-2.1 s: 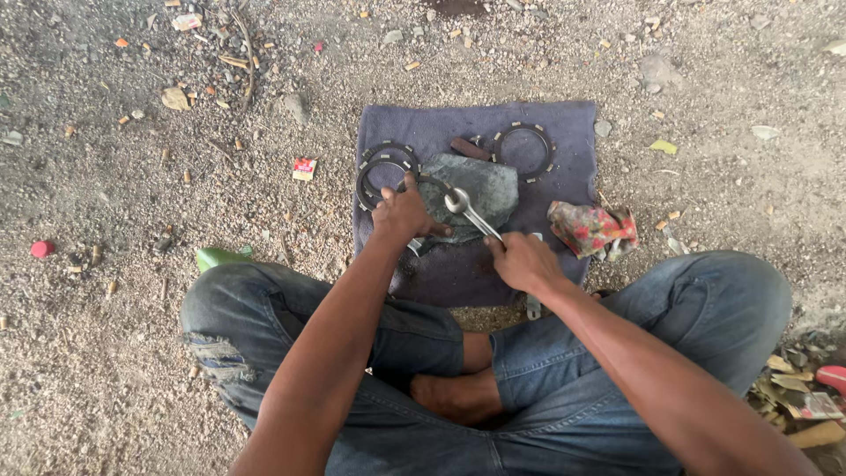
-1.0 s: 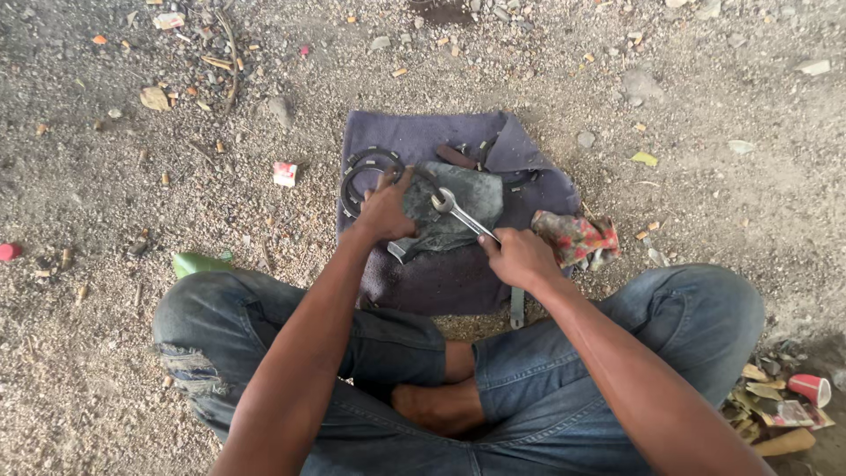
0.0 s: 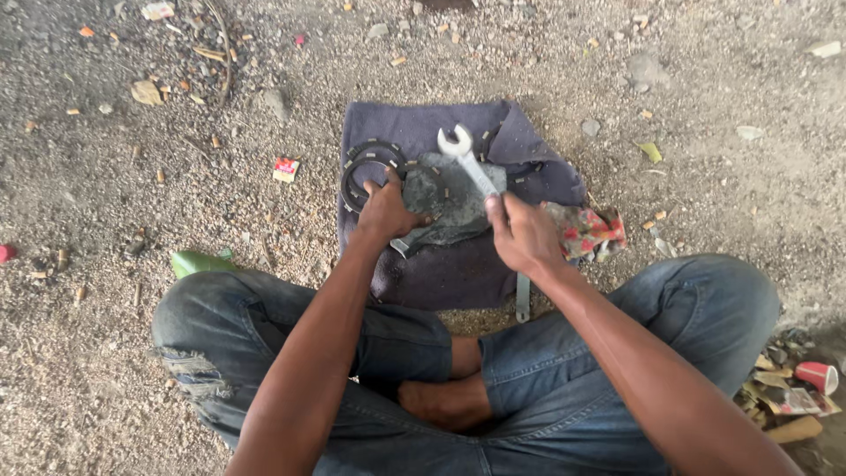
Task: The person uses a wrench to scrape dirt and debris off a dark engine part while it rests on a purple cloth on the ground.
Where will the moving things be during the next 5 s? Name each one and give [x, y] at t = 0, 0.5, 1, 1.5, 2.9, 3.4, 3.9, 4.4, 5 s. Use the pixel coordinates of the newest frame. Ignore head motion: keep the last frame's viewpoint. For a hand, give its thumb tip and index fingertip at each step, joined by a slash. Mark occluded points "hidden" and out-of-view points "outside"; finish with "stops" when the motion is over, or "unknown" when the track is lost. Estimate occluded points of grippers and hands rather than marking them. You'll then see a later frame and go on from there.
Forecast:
silver open-end wrench: [478, 176] [476, 213] [482, 185] [478, 216] [483, 185] [472, 211] [478, 208] [483, 190] [480, 196]
left hand: [431, 223]/[380, 165] [433, 222]/[381, 165] [432, 223]/[383, 169] [431, 223]/[396, 178] stops
right hand: [491, 202]/[498, 216] [485, 227]/[501, 236] [491, 209]/[503, 223] [485, 232]/[495, 242] [489, 210]/[500, 226] [483, 228]/[497, 236] [484, 227]/[499, 240] [486, 211]/[500, 226] [485, 216]/[496, 230]

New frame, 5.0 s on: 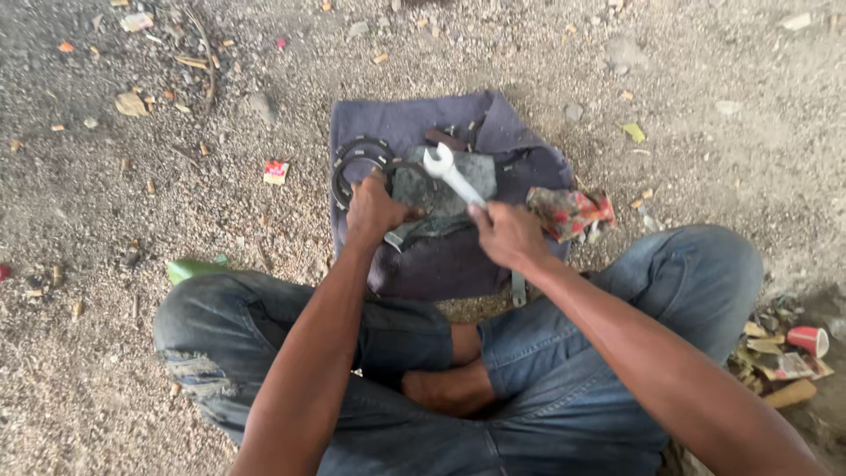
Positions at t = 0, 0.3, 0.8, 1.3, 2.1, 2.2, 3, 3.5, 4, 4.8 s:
silver open-end wrench: [465, 189] [464, 191] [462, 190] [462, 209] [458, 184] [473, 157] [467, 207] [479, 171] [462, 199] [464, 189]
right hand: [471, 209]/[484, 222] [471, 211]/[482, 225] [469, 209]/[479, 220] [470, 223]/[487, 232] [471, 206]/[475, 211] [478, 189]/[488, 197] [471, 220]/[481, 227] [484, 204]/[493, 213] [474, 219]/[485, 227] [475, 210]/[482, 218]

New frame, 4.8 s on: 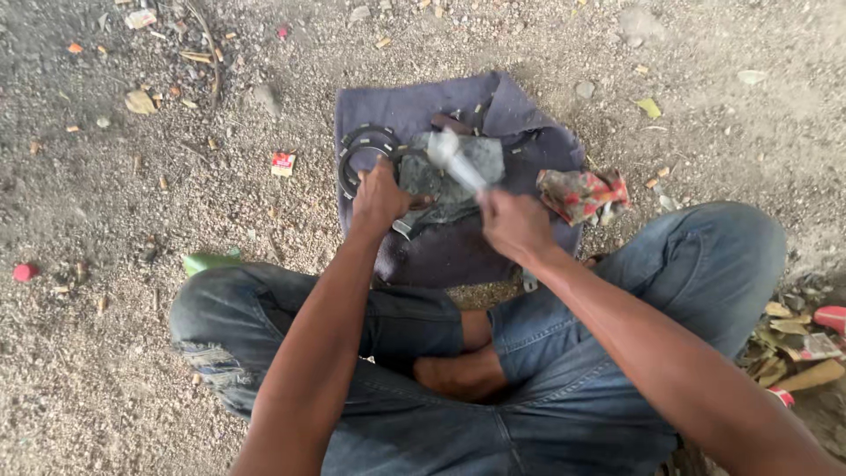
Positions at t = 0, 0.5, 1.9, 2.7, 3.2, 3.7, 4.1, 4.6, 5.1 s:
silver open-end wrench: [469, 176] [471, 171] [476, 156] [477, 174] [476, 138] [477, 179] [478, 173] [480, 138] [472, 183]
right hand: [480, 197]/[489, 205] [481, 189]/[495, 204] [490, 173]/[497, 182] [489, 183]/[506, 190] [492, 156]/[506, 178] [485, 186]/[506, 191] [491, 185]/[505, 193] [488, 157]/[504, 169] [482, 191]/[504, 201]

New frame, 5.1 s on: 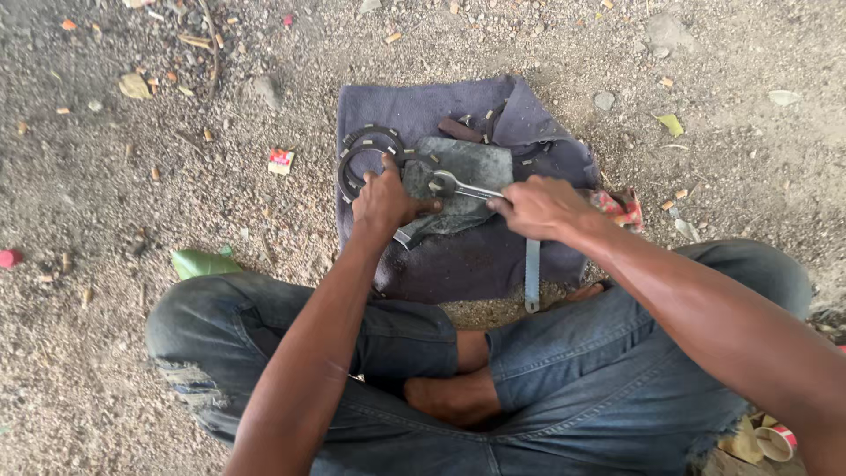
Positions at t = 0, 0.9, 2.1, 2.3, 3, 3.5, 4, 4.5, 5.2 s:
silver open-end wrench: [480, 193] [489, 160] [478, 177] [479, 192] [481, 192] [488, 159] [478, 190] [472, 173] [477, 163]
right hand: [490, 202]/[513, 214] [498, 182]/[517, 204] [496, 197]/[511, 204] [489, 204]/[513, 209] [487, 203]/[513, 210] [492, 178]/[511, 190] [485, 218]/[485, 212] [482, 199]/[493, 204] [487, 192]/[502, 206]

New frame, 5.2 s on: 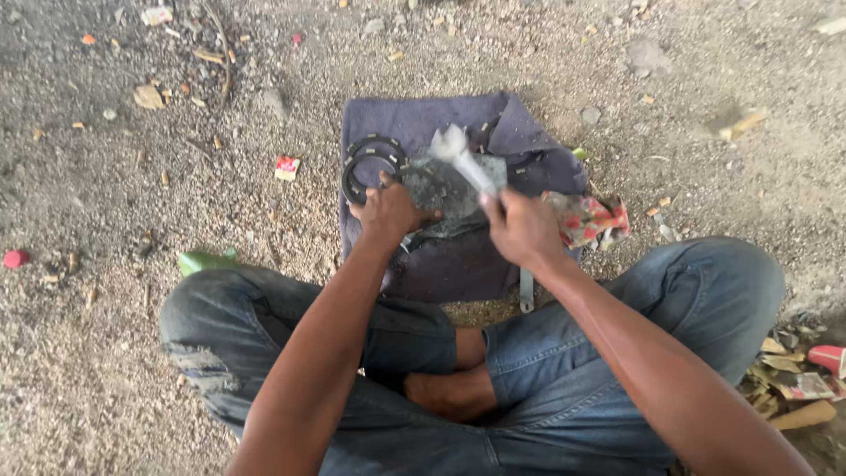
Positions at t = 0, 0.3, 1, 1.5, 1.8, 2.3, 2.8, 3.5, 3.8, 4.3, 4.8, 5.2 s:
silver open-end wrench: [476, 175] [473, 179] [469, 186] [469, 209] [470, 194] [471, 188] [487, 187] [493, 153] [490, 184] [494, 176] [493, 201] [489, 184]
right hand: [486, 200]/[499, 214] [483, 206]/[494, 215] [481, 205]/[493, 220] [474, 221]/[486, 233] [480, 212]/[491, 227] [481, 208]/[494, 220] [490, 205]/[503, 209] [502, 173]/[513, 179] [511, 223]/[522, 216] [509, 216]/[520, 215] [526, 229]/[523, 221] [513, 214]/[514, 212]

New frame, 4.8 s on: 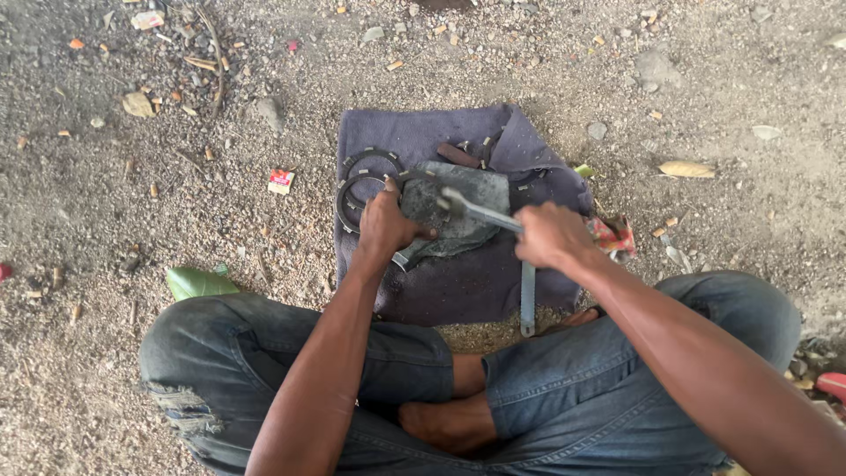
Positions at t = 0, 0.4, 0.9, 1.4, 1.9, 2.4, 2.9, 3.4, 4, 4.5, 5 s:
silver open-end wrench: [494, 217] [490, 199] [494, 217] [492, 192] [495, 213] [509, 179] [493, 197] [486, 197] [495, 186] [478, 204] [477, 225]
right hand: [528, 248]/[525, 239] [515, 232]/[516, 229] [526, 251]/[530, 234] [512, 223]/[518, 216] [533, 246]/[536, 234] [523, 218]/[530, 216] [505, 214]/[520, 225] [494, 223]/[502, 237] [501, 217]/[512, 236] [490, 230]/[495, 243] [485, 238]/[501, 250]

